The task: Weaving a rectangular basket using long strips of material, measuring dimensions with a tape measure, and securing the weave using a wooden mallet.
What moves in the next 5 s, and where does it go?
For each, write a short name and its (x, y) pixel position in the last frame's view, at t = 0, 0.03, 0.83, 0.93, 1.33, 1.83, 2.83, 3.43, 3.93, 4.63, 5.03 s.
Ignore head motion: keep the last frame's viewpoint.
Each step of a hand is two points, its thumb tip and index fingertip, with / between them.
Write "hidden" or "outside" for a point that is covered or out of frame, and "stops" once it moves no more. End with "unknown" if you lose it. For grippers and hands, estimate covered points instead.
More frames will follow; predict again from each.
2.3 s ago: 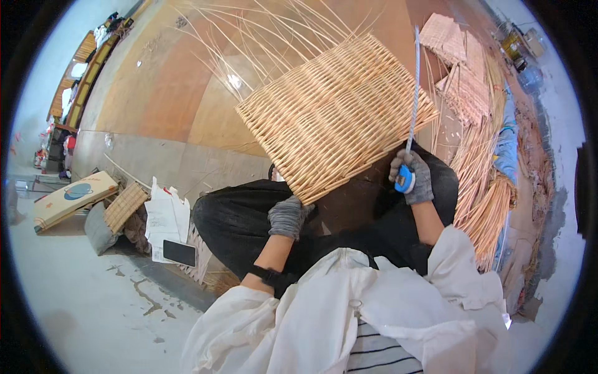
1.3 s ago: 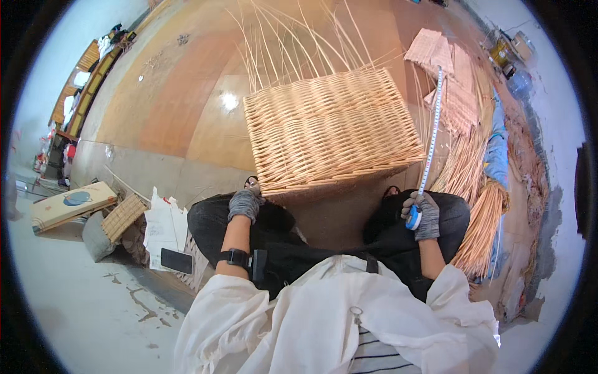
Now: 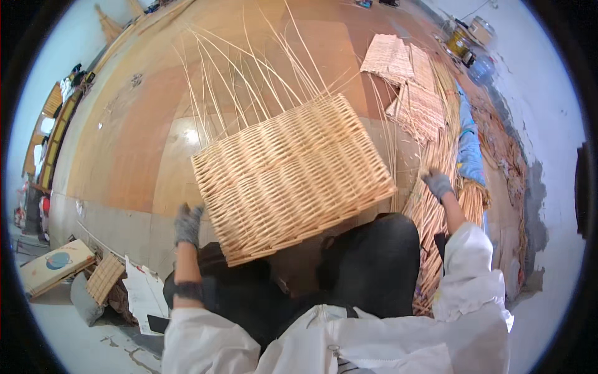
rectangular woven wicker basket: (292, 178) (292, 179) (297, 162) (292, 168) (328, 196) (326, 190) (271, 179) (278, 198) (298, 213) (282, 201) (299, 178)
left hand: (205, 213)/(193, 212) (199, 201)/(188, 201) (194, 112)/(196, 106) (198, 104)/(198, 97) (241, 133)/(243, 129) (239, 134)/(241, 131) (167, 113)/(171, 104) (202, 117)/(208, 114) (303, 163)/(286, 126) (195, 261)/(192, 252) (232, 196)/(225, 199)
right hand: (424, 180)/(430, 179) (414, 167)/(419, 165) (377, 93)/(369, 96) (383, 93)/(376, 96) (420, 94)/(409, 94) (422, 103)/(416, 103) (395, 108)/(383, 112) (389, 141)/(379, 144) (400, 183)/(407, 185) (337, 174)/(356, 150) (354, 178)/(363, 159)

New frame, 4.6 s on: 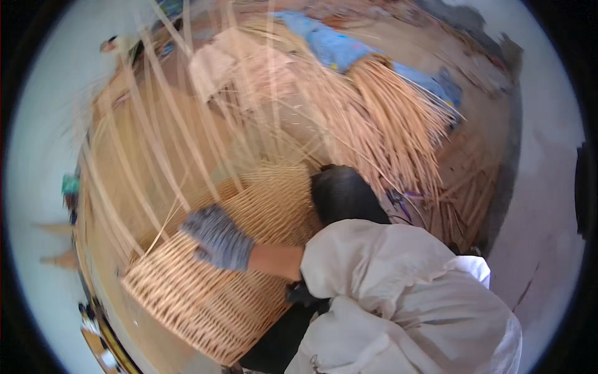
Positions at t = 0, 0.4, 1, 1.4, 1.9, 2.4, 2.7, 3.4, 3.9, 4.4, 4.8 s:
rectangular woven wicker basket: (229, 271) (227, 241) (223, 272) (243, 265) (231, 263) (203, 281) (206, 275) (227, 259) (226, 260) (228, 252) (228, 257)
wooden mallet with black handle: hidden (398, 180) (398, 157) (398, 135) (395, 98) (66, 290) (68, 288) (147, 149) (179, 205) (99, 126) (171, 207)
left hand: (213, 360)/(218, 352) (194, 307)/(202, 306) (195, 345)/(204, 339) (219, 369)/(221, 357) (228, 361)/(223, 344) (230, 361)/(223, 346) (227, 349)/(228, 341) (230, 351)/(230, 343) (230, 351)/(228, 343) (245, 345)/(250, 333) (230, 350)/(234, 337)
right hand: (196, 251)/(186, 224) (200, 245)/(191, 227) (386, 191)/(389, 188) (401, 191)/(404, 187) (397, 121)/(391, 111) (150, 224)/(150, 222) (158, 225)/(156, 218) (251, 126)/(242, 118) (239, 45)/(232, 53) (227, 112)/(233, 121) (451, 32)/(451, 56)

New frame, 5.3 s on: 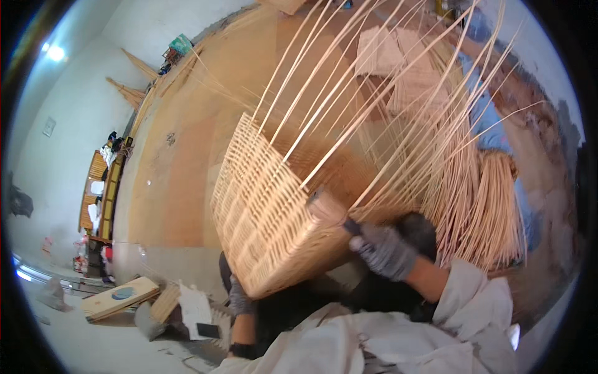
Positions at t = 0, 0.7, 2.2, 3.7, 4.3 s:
rectangular woven wicker basket: (290, 208) (292, 210) (292, 190) (294, 202) (266, 216)
wooden mallet with black handle: (336, 214) hidden (376, 102) (343, 73) (192, 166)
left hand: (232, 274)/(243, 269) (227, 276)/(237, 269) (232, 238)/(250, 229) (223, 214)/(236, 215) (255, 263)/(268, 253)
right hand: (450, 183)/(460, 176) (415, 210)/(416, 195) (386, 138)/(381, 131) (342, 99)/(343, 102) (212, 182)/(227, 181)

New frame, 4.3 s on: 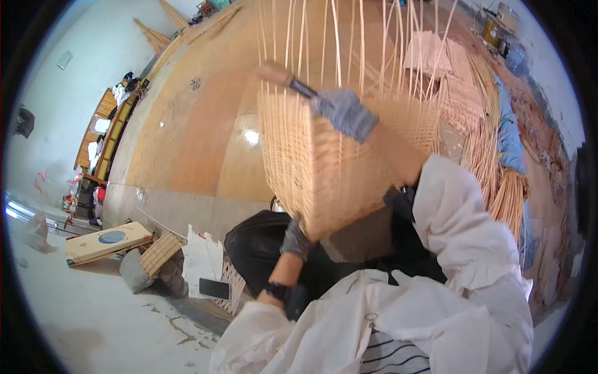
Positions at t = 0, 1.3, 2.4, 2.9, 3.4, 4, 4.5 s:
rectangular woven wicker basket: (336, 159) (366, 156) (364, 148) (354, 147) (346, 182) (336, 175) (322, 151)
blue and white tape measure: hidden (426, 221) hidden (434, 157) (426, 122) (348, 152) (339, 189)
wooden mallet with black handle: (286, 79) (451, 262) hidden hidden hidden hidden hidden
left hand: (297, 213)/(309, 206) (286, 161)/(271, 149) (291, 188)/(270, 169) (286, 194)/(276, 187) (254, 180)/(254, 184) (267, 189)/(258, 192) (342, 199)/(336, 195)
right hand: (310, 101)/(318, 108) (437, 286)/(441, 278) (423, 228)/(428, 227) (438, 168)/(434, 165) (428, 126)/(427, 119) (360, 151)/(353, 148) (356, 194)/(351, 198)

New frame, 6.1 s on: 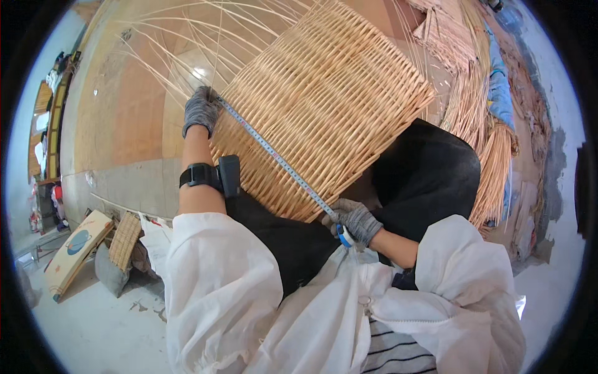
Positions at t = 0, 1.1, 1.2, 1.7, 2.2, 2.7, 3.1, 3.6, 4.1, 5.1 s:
rectangular woven wicker basket: (318, 112) (319, 107) (317, 107) (315, 105) (315, 107) (319, 110) (322, 113) (316, 106) (321, 105) (319, 98)
blue and white tape measure: (344, 235) (374, 176) (374, 177) (372, 170) (375, 211) (358, 221) (359, 222) (375, 143) (374, 161) (375, 171)
left hand: (216, 100)/(213, 96) (228, 68)/(219, 82) (227, 68)/(222, 82) (213, 72)/(219, 72) (228, 82)/(227, 81) (231, 86)/(230, 80) (227, 85)/(226, 82) (251, 58)/(239, 62) (230, 51)/(216, 62) (235, 62)/(240, 62)
right hand: (331, 216)/(326, 210) (362, 148)/(359, 153) (362, 148)/(359, 152) (361, 149)/(356, 150) (354, 190)/(352, 196) (343, 198)/(339, 201) (343, 197)/(341, 199) (367, 113)/(364, 119) (361, 133)/(360, 138) (353, 151)/(352, 158)

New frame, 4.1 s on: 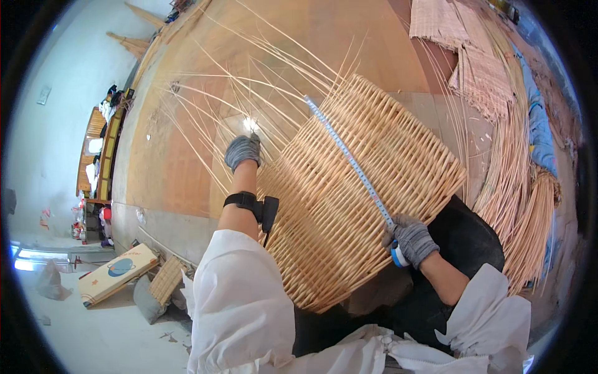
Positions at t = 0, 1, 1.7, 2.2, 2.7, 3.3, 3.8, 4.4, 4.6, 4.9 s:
rectangular woven wicker basket: (355, 187) (345, 192) (352, 200) (347, 192) (347, 194) (356, 194) (348, 193) (350, 189) (349, 191) (346, 192)
blue and white tape measure: (399, 254) (398, 265) (382, 310) (390, 304) (403, 299) (394, 301) (445, 226) (437, 254) (429, 272) (414, 283)
left hand: (262, 134)/(250, 144) (260, 157)/(265, 156) (261, 169)/(258, 165) (261, 166)/(259, 165) (264, 163)/(262, 158) (269, 160)/(264, 155) (275, 156)/(267, 159) (265, 149)/(260, 146) (277, 146)/(272, 141) (284, 147)/(276, 143)
right hand: (388, 225)/(387, 230) (377, 246)/(377, 251) (368, 289)/(365, 289) (374, 282)/(370, 286) (385, 277)/(383, 282) (380, 279)/(376, 281) (430, 196)/(428, 204) (415, 233)/(414, 240) (409, 253)/(408, 259) (401, 267)/(397, 267)

